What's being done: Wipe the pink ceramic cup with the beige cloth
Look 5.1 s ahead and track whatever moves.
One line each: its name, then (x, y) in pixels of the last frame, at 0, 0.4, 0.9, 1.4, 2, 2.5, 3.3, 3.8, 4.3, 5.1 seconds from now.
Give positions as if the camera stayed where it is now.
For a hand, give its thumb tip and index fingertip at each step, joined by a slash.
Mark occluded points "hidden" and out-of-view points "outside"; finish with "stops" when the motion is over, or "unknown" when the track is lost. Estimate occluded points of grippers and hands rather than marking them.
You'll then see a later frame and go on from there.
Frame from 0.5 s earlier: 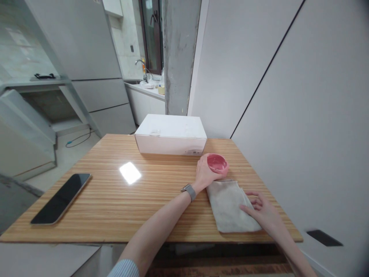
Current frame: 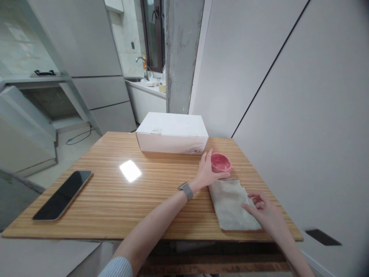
pink ceramic cup: (220, 165) (218, 165) (218, 165) (218, 165) (218, 165) (218, 165) (218, 165) (222, 164) (218, 164) (140, 156)
left hand: (230, 177)/(213, 151) (190, 193)/(192, 196) (177, 200)/(177, 206) (177, 203)/(178, 206) (177, 202)/(179, 204) (177, 203)/(179, 205) (191, 184)/(192, 186) (233, 179)/(216, 150) (227, 170)/(216, 149) (149, 156)/(135, 144)
right hand: (243, 202)/(249, 198) (219, 198)/(218, 199) (182, 201)/(182, 209) (182, 201)/(181, 209) (183, 201)/(183, 202) (184, 201)/(182, 201) (186, 202)/(183, 201) (186, 203)/(182, 202) (186, 202)/(182, 202) (189, 201)/(185, 200)

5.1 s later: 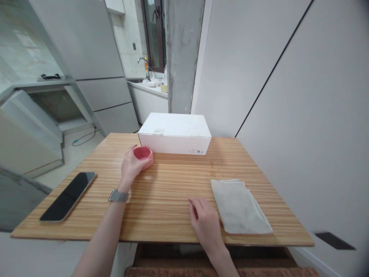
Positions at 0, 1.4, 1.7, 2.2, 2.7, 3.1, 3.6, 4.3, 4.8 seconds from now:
beige cloth: (239, 206) (132, 206) (125, 204) (117, 208) stops
left hand: (151, 157)/(137, 145) (119, 201)/(122, 192) (112, 200)/(113, 192) (151, 200)/(154, 189) (181, 212)/(181, 192) (181, 212)/(181, 192) (181, 212)/(180, 192) (158, 183)/(162, 175) (155, 159)/(142, 147)
right hand: (192, 203)/(188, 202) (214, 223)/(212, 216) (222, 219)/(220, 213) (195, 207)/(191, 197) (188, 209)/(185, 193) (187, 209)/(185, 193) (187, 210)/(185, 194) (189, 212)/(183, 202) (190, 212)/(183, 202)

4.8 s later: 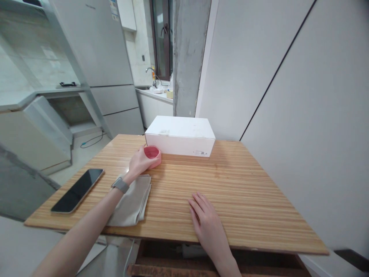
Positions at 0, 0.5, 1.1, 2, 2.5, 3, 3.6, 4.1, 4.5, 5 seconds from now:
pink ceramic cup: (152, 156) (182, 161) (182, 162) (182, 162) (182, 162) (182, 162) (186, 174) (179, 179) (180, 173) (179, 173)
beige cloth: (130, 202) (130, 202) (130, 202) (148, 197) (217, 212) (224, 180) (205, 176) (188, 173) (190, 168) (192, 174)
left hand: (160, 158)/(148, 146) (188, 166)/(181, 147) (179, 170)/(174, 150) (149, 215)/(153, 201) (225, 262)/(234, 224) (187, 168)/(180, 152) (176, 157)/(184, 158) (179, 160)/(186, 167) (180, 160)/(188, 160) (178, 157)/(187, 164)
right hand: (194, 211)/(187, 202) (195, 211)/(188, 201) (195, 212)/(188, 202) (193, 212)/(182, 205) (220, 208)/(213, 207) (227, 173)/(226, 170) unknown

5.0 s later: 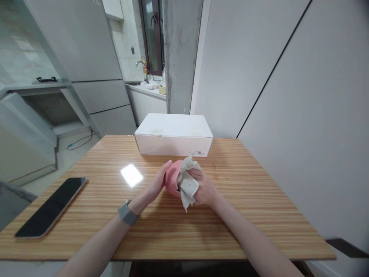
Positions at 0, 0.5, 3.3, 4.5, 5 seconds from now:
pink ceramic cup: (174, 178) (181, 172) (184, 173) stops
beige cloth: (189, 182) (195, 177) (200, 180) hidden (198, 181)
left hand: (172, 160)/(183, 168) (180, 171)/(186, 164) (182, 175)/(188, 169) (176, 170)/(183, 169) (181, 171)/(189, 172)
right hand: (183, 193)/(178, 187) (187, 188)/(184, 183) (185, 190)/(186, 186) unknown

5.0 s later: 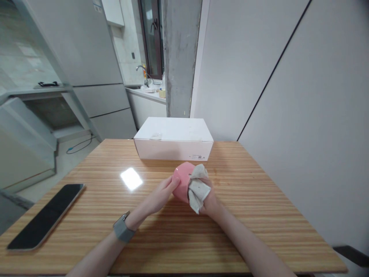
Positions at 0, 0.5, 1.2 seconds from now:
beige cloth: (198, 188) (190, 200) (203, 179)
right hand: (189, 199)/(186, 189) (185, 210)/(182, 206) (192, 190)/(189, 179)

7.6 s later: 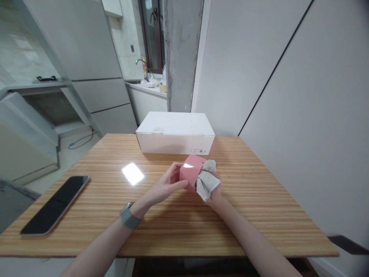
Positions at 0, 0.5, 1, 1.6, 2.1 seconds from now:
pink ceramic cup: (191, 172) (184, 178) (188, 173) (184, 170) (180, 167)
beige cloth: hidden (198, 187) (200, 178) (201, 169) (212, 159)
left hand: (188, 178)/(189, 169) (183, 169)/(191, 170) (186, 175)/(188, 170) (189, 175)/(188, 165) (169, 156)/(179, 159)

